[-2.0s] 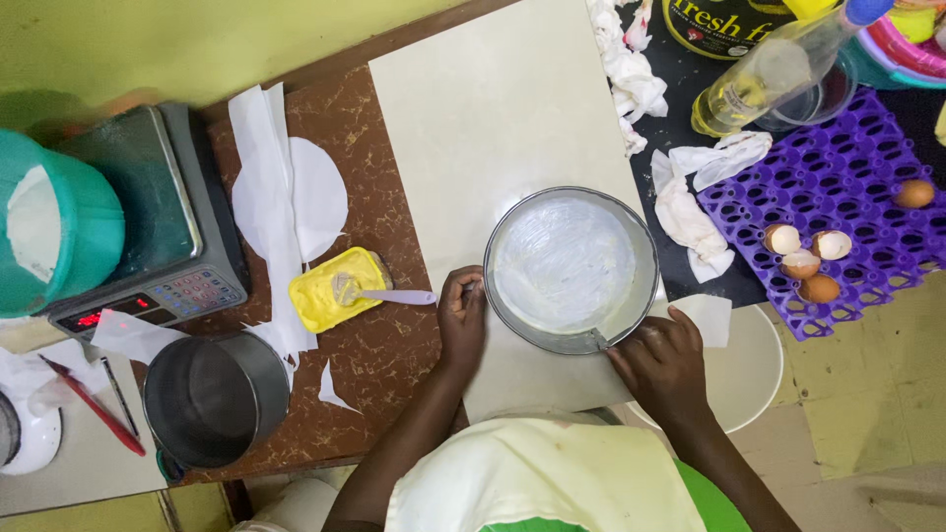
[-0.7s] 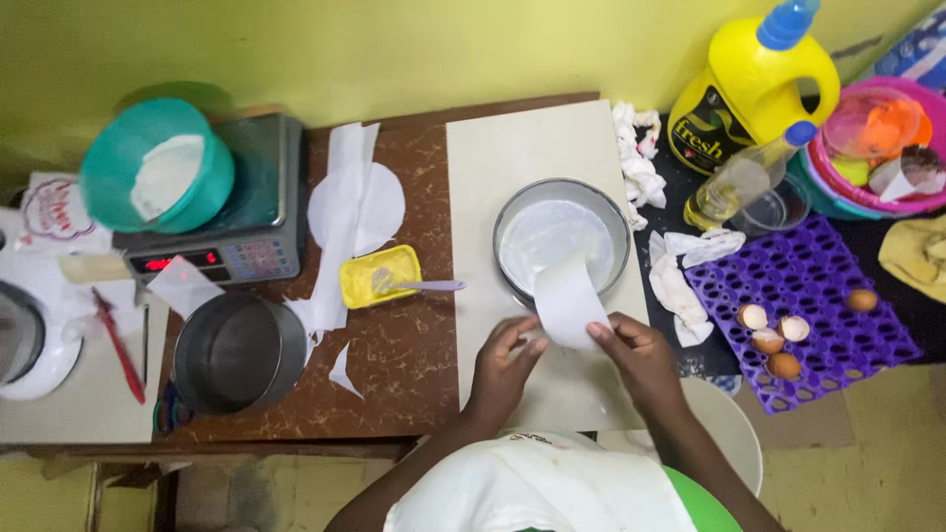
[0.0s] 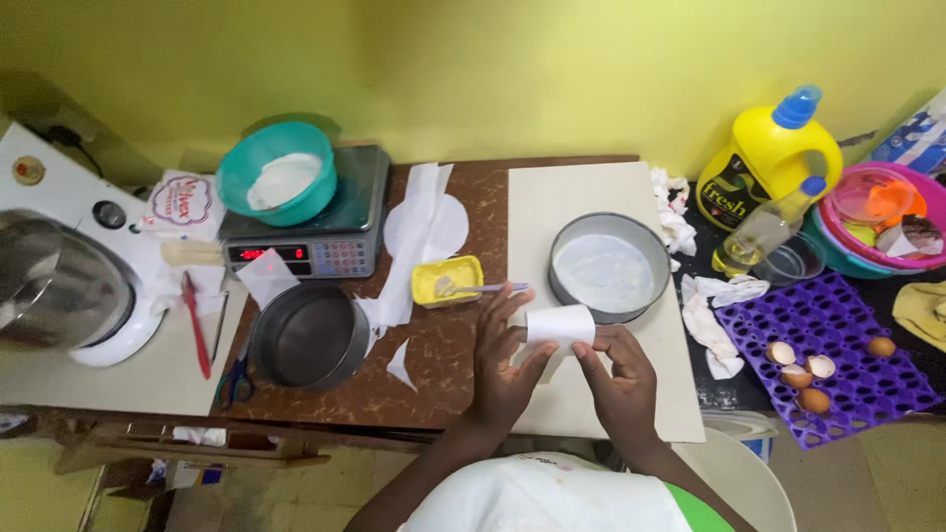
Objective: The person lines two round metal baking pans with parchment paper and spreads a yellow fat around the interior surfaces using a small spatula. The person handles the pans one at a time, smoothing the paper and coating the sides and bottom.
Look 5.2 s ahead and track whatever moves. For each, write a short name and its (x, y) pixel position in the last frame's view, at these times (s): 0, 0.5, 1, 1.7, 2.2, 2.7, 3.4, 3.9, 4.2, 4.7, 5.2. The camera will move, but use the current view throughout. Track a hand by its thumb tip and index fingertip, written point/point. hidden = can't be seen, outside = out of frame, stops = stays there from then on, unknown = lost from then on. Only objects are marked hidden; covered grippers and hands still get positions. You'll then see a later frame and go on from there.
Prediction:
white parchment paper strip: (560, 328) (505, 391) (495, 373) (480, 358) (475, 377) (470, 370) (542, 341) (587, 305) (595, 302) (606, 321) (599, 290)
left hand: (553, 341)/(536, 346) (499, 360)/(485, 366) (484, 338)/(475, 328) (463, 326)/(476, 317) (462, 331)/(472, 327) (470, 330)/(476, 328) (521, 295)/(526, 298) (566, 278)/(564, 290) (581, 281)/(577, 295) (606, 292)/(609, 289) (597, 267)/(589, 271)
right hand: (579, 346)/(575, 348) (525, 365)/(532, 366) (520, 350)/(526, 348) (490, 338)/(509, 315) (496, 336)/(498, 341) (480, 336)/(484, 334) (587, 309)/(587, 308) (584, 317)/(603, 306) (592, 318)/(608, 297) (610, 304)/(616, 289) (628, 275)/(625, 253)

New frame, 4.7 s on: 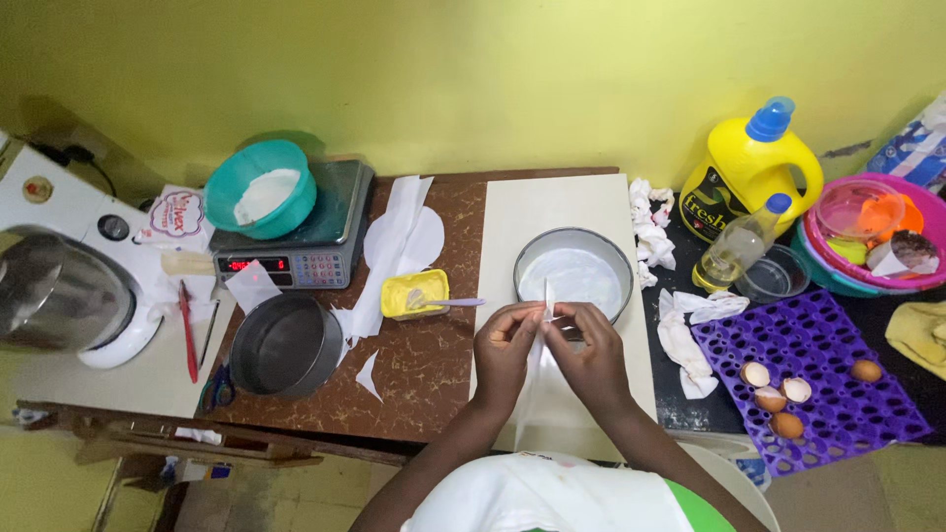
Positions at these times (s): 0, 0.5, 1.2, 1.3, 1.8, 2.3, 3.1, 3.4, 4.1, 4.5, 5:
silver round baking pan: (573, 278) (573, 278) (573, 278) (573, 278) (573, 278) (573, 278) (573, 278) (573, 278) (569, 287) (558, 315) (561, 336)
white parchment paper strip: (540, 343) (534, 312) (560, 346) (559, 345) (548, 330) (573, 333) (628, 298) (639, 325) (594, 287) (528, 322) (513, 360)
white parchment paper strip: hidden hidden hidden hidden hidden (501, 335) (470, 196) (477, 230) (499, 234) stops
left hand: (538, 315)/(543, 311) (531, 289)/(526, 293) (544, 304)/(539, 313) (541, 303)/(536, 314) (520, 289)/(524, 303) (520, 301)/(521, 307) (437, 156)/(436, 149) (442, 194)/(438, 187) (526, 311)/(506, 280) (504, 323)/(500, 286) (517, 305)/(515, 291)
right hand: (545, 326)/(553, 311) (563, 297)/(560, 275) (553, 309)/(550, 312) (548, 306)/(545, 310) (558, 325)/(557, 328) (577, 303)/(577, 319) (636, 274)/(626, 273) (656, 298)/(645, 290) (598, 276)/(592, 276) (536, 301)/(529, 310) (524, 317)/(519, 329)

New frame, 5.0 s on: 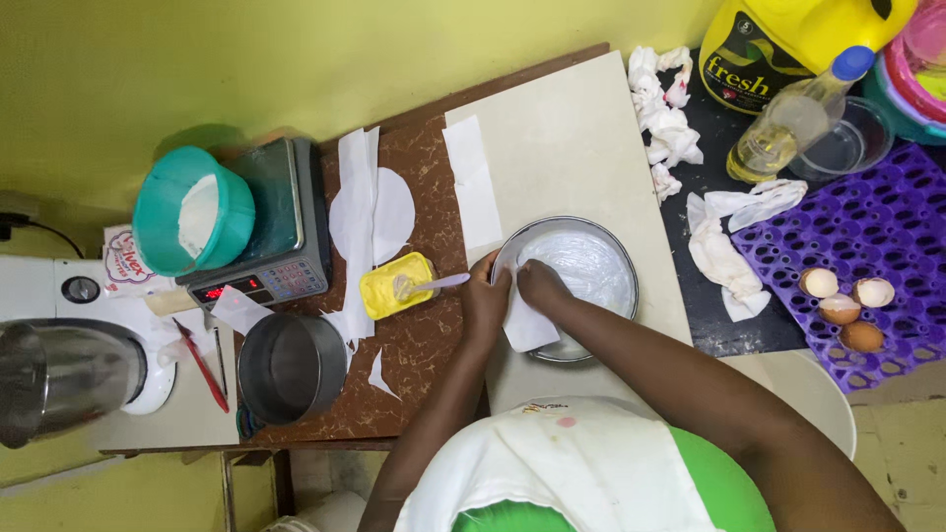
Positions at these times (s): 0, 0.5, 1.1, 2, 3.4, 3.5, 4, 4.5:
white parchment paper strip: (522, 315) (512, 303) (520, 331) (514, 317) (501, 289) (501, 287) (509, 300) hidden
left hand: (507, 267)/(502, 249) (500, 264)/(502, 250) (508, 254)/(504, 255) (504, 279)/(502, 248) (502, 306)/(495, 282) (505, 307)/(494, 282) (494, 295)/(487, 269) (473, 308)/(451, 286)
right hand: (523, 266)/(522, 277) (516, 280)/(521, 282) (506, 301)/(515, 275) (512, 293)/(509, 295) (532, 319)/(508, 300) (531, 325)/(512, 315) (525, 279)/(519, 278) (451, 275)/(438, 259)

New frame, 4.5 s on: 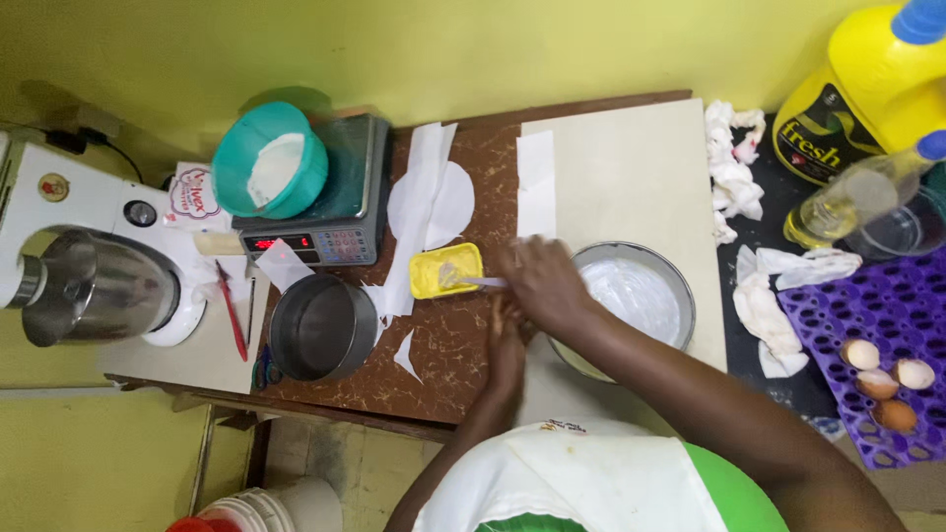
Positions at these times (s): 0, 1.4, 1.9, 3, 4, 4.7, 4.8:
fork with lilac handle: (476, 279) (642, 273) (645, 279) (593, 284) (477, 264) stops
small triangular parchment scrap: (404, 356) (404, 356) (404, 356) (404, 356) (419, 359) (526, 324) (532, 298)
left hand: (519, 311)/(499, 287) (548, 318)/(537, 286) (567, 326)/(534, 292) (552, 311)/(539, 279) (430, 358)/(418, 360) (548, 313)/(541, 299) (544, 298)/(534, 278)
right hand: (511, 272)/(502, 254) (669, 316)/(666, 312) (670, 320)/(680, 313) (622, 315)/(614, 303) (451, 340)/(459, 328) (579, 325)/(586, 319) (575, 298)/(589, 297)

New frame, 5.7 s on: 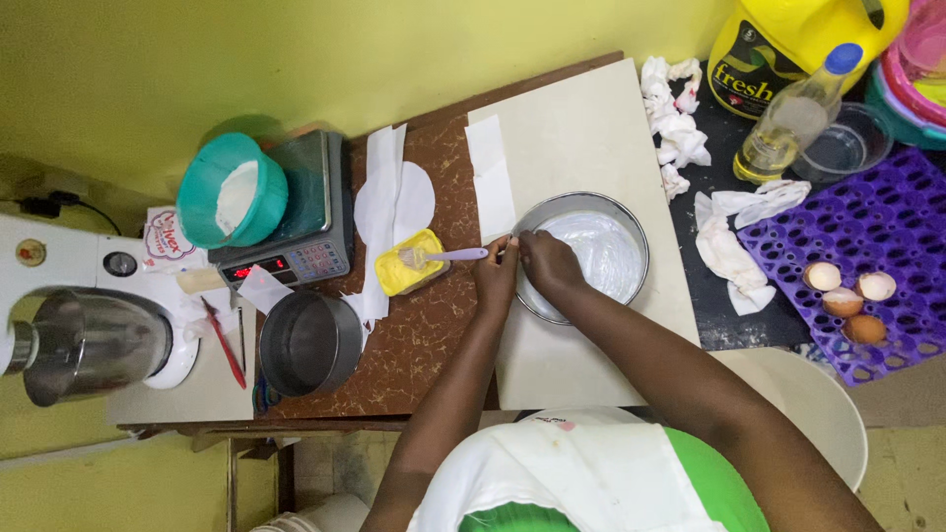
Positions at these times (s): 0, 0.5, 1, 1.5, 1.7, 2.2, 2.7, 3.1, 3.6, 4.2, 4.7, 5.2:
fork with lilac handle: (443, 256) (443, 256) (443, 256) (443, 256) (443, 256) (443, 256) (443, 256) (443, 256) (443, 256) (443, 256) (442, 256) (574, 275)
left hand: (515, 240)/(513, 236) (514, 251)/(511, 240) (512, 244)/(509, 246) (514, 241)/(509, 243) (517, 244)/(510, 245) (515, 254)/(508, 247) (520, 252)/(506, 242) (512, 247)/(510, 249) (510, 245)/(510, 252) (511, 240)/(511, 242) (480, 285)/(482, 274) (501, 259)/(507, 241)
right hand: (526, 254)/(521, 243) (527, 268)/(527, 257) (533, 279)/(536, 268) (541, 290)/(539, 260) (534, 288)/(525, 263) (524, 281)/(523, 254) (523, 285)/(523, 259) (538, 285)/(523, 257) (522, 276)/(519, 268) (539, 282)/(524, 285) (483, 273)/(469, 264) (597, 287)/(605, 288)

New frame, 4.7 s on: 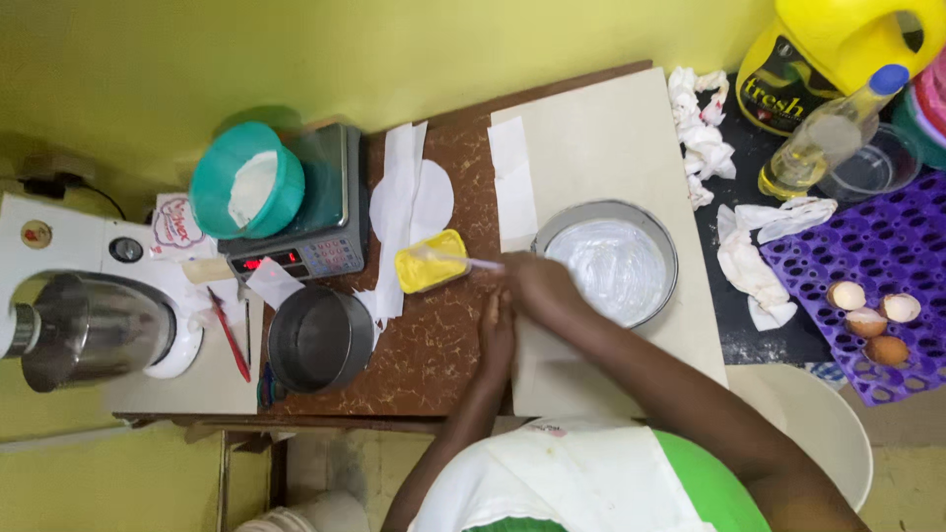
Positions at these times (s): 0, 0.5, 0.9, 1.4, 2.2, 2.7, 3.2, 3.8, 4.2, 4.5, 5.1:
silver round baking pan: (605, 266) (605, 272) (607, 269) (605, 270) (606, 266) (606, 262) (621, 260) (615, 249) (608, 239) (611, 236) (590, 153)
fork with lilac handle: (464, 260) (601, 285) (573, 275) (573, 279) (578, 273) (590, 252) (606, 267) (598, 290) (635, 204) (674, 251) (649, 255)
left hand: (502, 291)/(503, 280) (525, 266)/(531, 248) (525, 267)/(531, 247) (526, 269)/(531, 249) (529, 269)/(530, 249) (529, 264)/(542, 247) (541, 258)/(550, 239) (532, 278)/(535, 259) (543, 286)/(539, 263) (564, 301)/(555, 275) (368, 372)/(392, 358)
right hand: (509, 280)/(494, 270) (626, 300)/(632, 300) (606, 289)/(599, 286) (610, 291)/(602, 288) (622, 291)/(610, 288) (626, 280)/(617, 275) (643, 283)/(637, 282) (641, 298)/(635, 301) (668, 235)/(668, 226) (663, 295)/(660, 304) (652, 302)/(652, 316)

